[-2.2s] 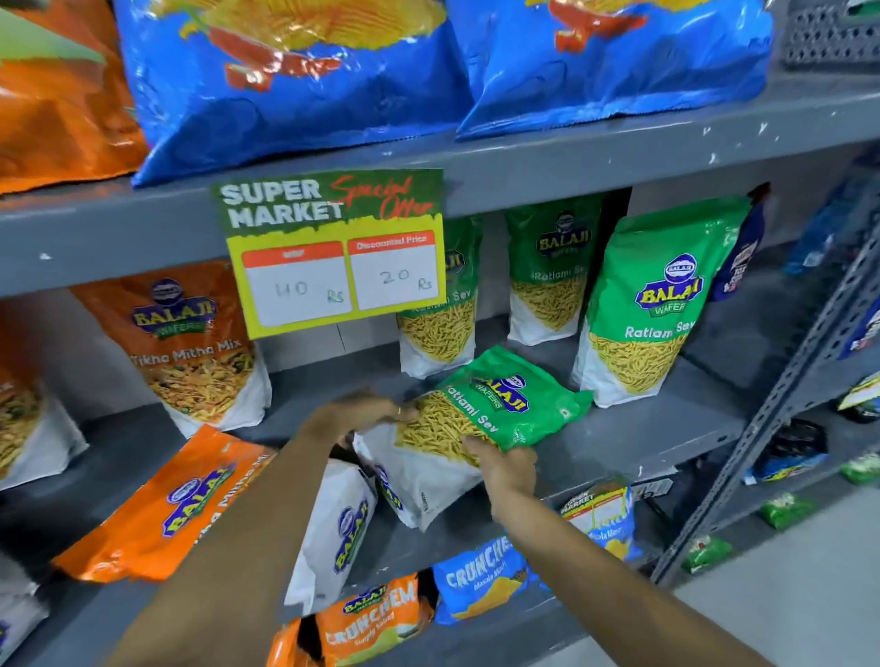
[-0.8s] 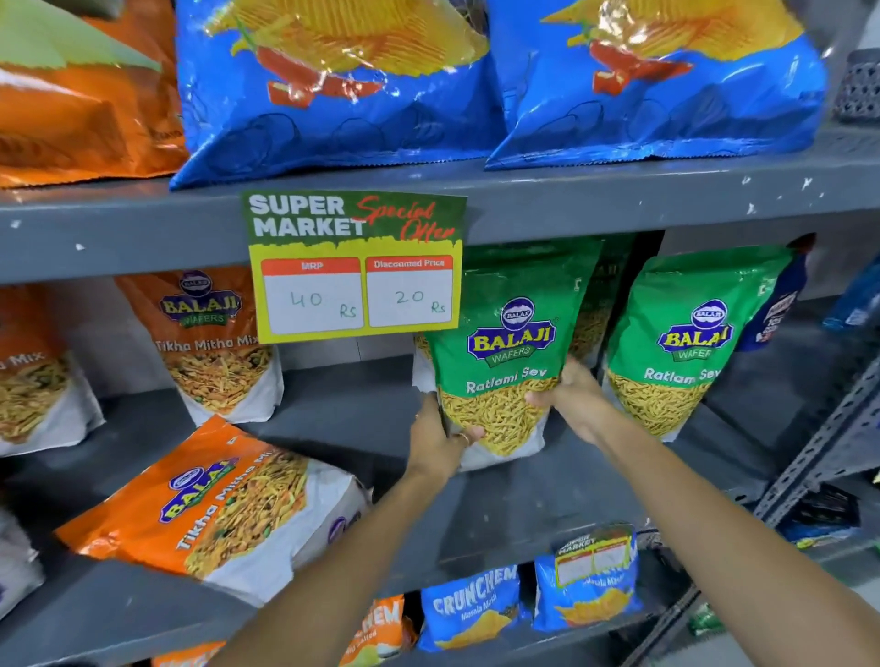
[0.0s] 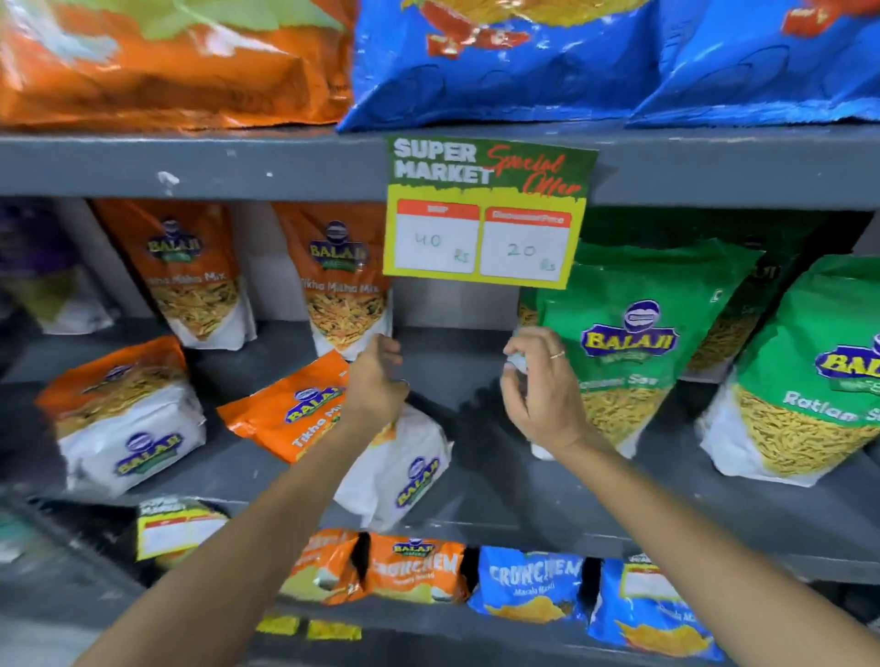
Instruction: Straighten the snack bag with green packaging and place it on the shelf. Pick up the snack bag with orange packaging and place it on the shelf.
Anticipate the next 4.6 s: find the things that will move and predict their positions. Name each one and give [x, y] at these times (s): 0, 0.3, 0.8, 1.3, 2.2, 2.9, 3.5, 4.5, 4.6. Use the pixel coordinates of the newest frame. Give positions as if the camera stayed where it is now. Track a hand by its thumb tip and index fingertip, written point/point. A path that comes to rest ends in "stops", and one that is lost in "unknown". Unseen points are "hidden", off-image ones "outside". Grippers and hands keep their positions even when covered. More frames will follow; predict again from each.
orange Balaji Tikha Mitha Mix bag: [344, 433] [344, 433] [325, 432] [302, 409] [325, 344] stops
orange Balaji Tikha Mitha Mix bag: [126, 413] [126, 413] [126, 413] [126, 413] [126, 413] [126, 413] outside outside outside
left hand: [395, 388]/[398, 352] [326, 415]/[312, 393] [333, 432]/[287, 449] [315, 437]/[301, 421] [299, 365]/[294, 345] [101, 394]/[107, 374] [98, 428]/[96, 449] [60, 426]/[54, 391] [56, 421]/[64, 384]
right hand: [513, 364]/[507, 345] [418, 383]/[417, 372] [376, 404]/[383, 419] [371, 411]/[377, 419] [356, 406]/[378, 379] [231, 385]/[234, 374] [164, 397]/[181, 410] [122, 424]/[140, 383] [127, 422]/[145, 377]

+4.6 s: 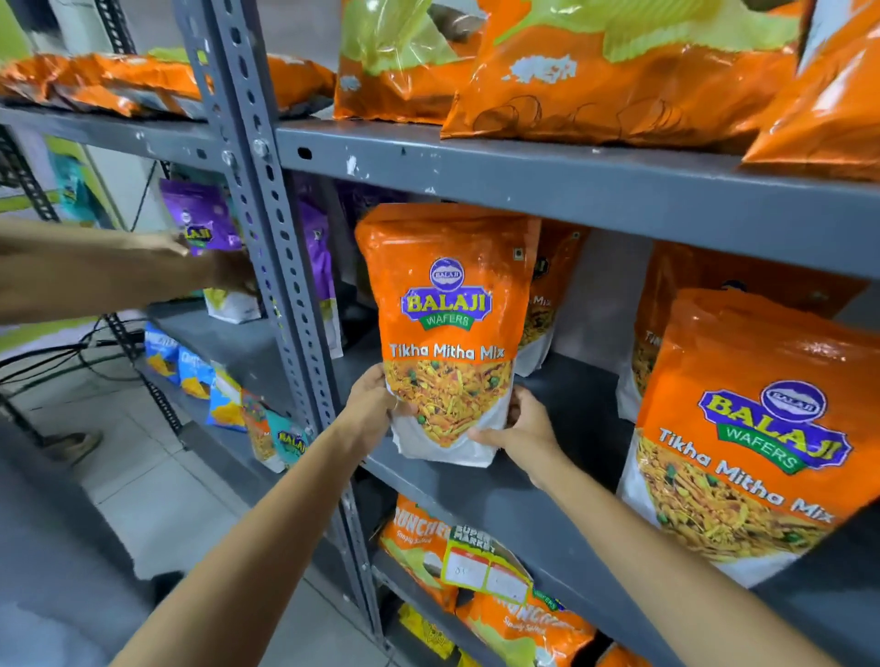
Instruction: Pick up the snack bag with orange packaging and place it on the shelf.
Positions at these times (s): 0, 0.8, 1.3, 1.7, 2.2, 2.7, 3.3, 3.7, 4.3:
orange Balaji Tikha Mitha Mix bag: [759, 443] [759, 443] [759, 443] [759, 443] [759, 443] [759, 443] [716, 435] [698, 432] [687, 426]
left hand: [418, 414]/[417, 374] [429, 259]/[418, 251] [399, 340]/[426, 358] [399, 358]/[419, 370] [456, 376]/[459, 373] [603, 454]/[598, 439] [625, 487]/[629, 464] [611, 493]/[612, 463] [716, 563]/[701, 540]
right hand: [469, 437]/[488, 395] [441, 435]/[470, 398] [447, 434]/[472, 403] [445, 436]/[469, 401] [628, 490]/[617, 470] [780, 556]/[820, 552] [692, 541]/[725, 510] [674, 534]/[710, 507] outside

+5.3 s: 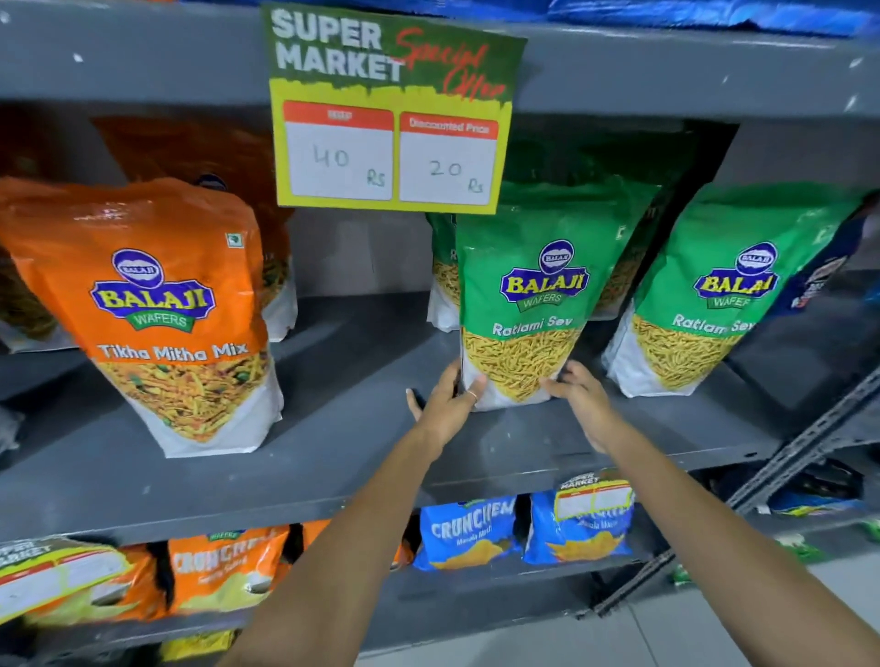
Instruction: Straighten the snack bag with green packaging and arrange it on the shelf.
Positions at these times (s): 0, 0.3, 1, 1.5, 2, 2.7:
green Balaji Ratlami Sev bag: [718, 296] [718, 296] [718, 296] [718, 296] [717, 291] [743, 303]
left hand: [479, 372]/[470, 358] [482, 386]/[472, 367] [504, 399]/[460, 361] [592, 417]/[596, 392] [635, 384]/[603, 344] [651, 397]/[626, 352]
right hand: [539, 381]/[541, 369] [545, 395]/[549, 381] [593, 392]/[596, 375] [708, 373]/[713, 365] [710, 357]/[700, 354] [735, 373]/[729, 368]

